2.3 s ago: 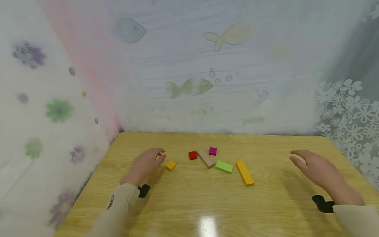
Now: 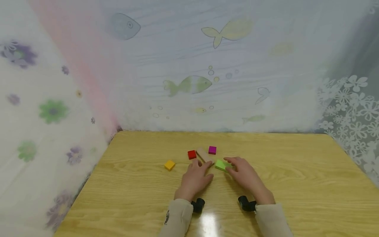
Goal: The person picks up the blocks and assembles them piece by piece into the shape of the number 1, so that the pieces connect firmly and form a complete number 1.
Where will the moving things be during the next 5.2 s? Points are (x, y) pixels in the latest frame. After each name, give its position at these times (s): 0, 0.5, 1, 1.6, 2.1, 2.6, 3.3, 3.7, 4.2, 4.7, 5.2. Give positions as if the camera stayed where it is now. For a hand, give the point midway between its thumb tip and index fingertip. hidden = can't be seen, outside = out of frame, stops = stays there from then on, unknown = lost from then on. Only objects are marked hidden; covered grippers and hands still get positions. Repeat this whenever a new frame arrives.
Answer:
long natural wood block: (204, 157) (204, 156) (205, 158) (205, 158) (204, 158) (205, 160) (205, 165) (205, 166) (206, 171) (207, 172) (210, 177)
left hand: (211, 168) (211, 169) (207, 172) (209, 169) (207, 171) (208, 171) (200, 169) (199, 171) (200, 172) (201, 172) (203, 177)
right hand: (223, 163) (219, 166) (217, 167) (215, 168) (217, 168) (218, 167) stops

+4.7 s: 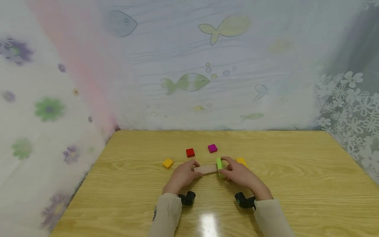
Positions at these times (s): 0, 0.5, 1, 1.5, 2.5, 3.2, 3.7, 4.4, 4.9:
long natural wood block: (205, 170) (208, 174) (211, 181) (211, 183) (213, 193) (214, 195) stops
light green block: (220, 167) (220, 165) (223, 163) (221, 164) (214, 173) (212, 176) (212, 179) stops
left hand: (200, 170) (201, 175) (203, 183) (203, 184) (204, 194) stops
right hand: (217, 164) (218, 162) (219, 161) (218, 162) (210, 171) (208, 177) (207, 179) (210, 178) (210, 177)

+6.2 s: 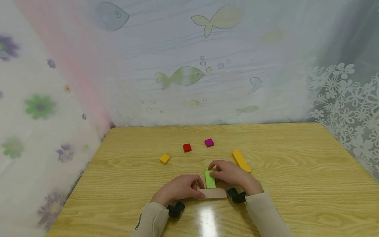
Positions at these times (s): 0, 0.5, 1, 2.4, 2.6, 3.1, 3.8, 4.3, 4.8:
right hand: (208, 172) (211, 168) (216, 162) (231, 156) (232, 156) (235, 155) (236, 157) (236, 156) (233, 157)

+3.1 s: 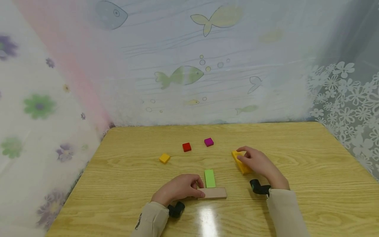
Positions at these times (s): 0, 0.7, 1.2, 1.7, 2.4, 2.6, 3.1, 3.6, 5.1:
long yellow block: (241, 162) (240, 162) (238, 163) (237, 163) (238, 162) (238, 161) (237, 160) (233, 159) (218, 160)
right hand: (235, 154) (236, 156) (236, 155) (233, 157) (235, 156) (236, 155) (234, 153) (230, 153) (215, 153)

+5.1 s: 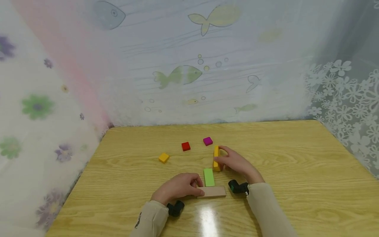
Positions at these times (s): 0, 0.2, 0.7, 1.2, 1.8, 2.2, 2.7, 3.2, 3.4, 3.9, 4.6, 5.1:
long yellow block: (217, 159) (216, 158) (216, 157) (212, 155) (210, 156) (210, 157) (209, 157) (207, 158) (207, 158) (206, 158) (207, 160) (206, 161)
right hand: (215, 152) (214, 151) (214, 150) (210, 150) (207, 151) (206, 152) (206, 152) (205, 153) (204, 153) (204, 153) (204, 155) (204, 156)

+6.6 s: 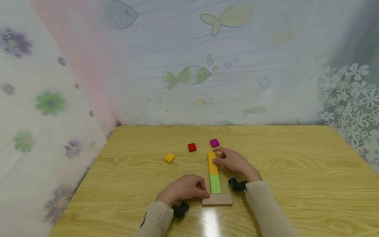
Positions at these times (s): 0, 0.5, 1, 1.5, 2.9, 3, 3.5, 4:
right hand: (210, 155) (214, 154) (220, 148) (221, 144) (213, 147) (213, 147) (214, 146) (215, 144)

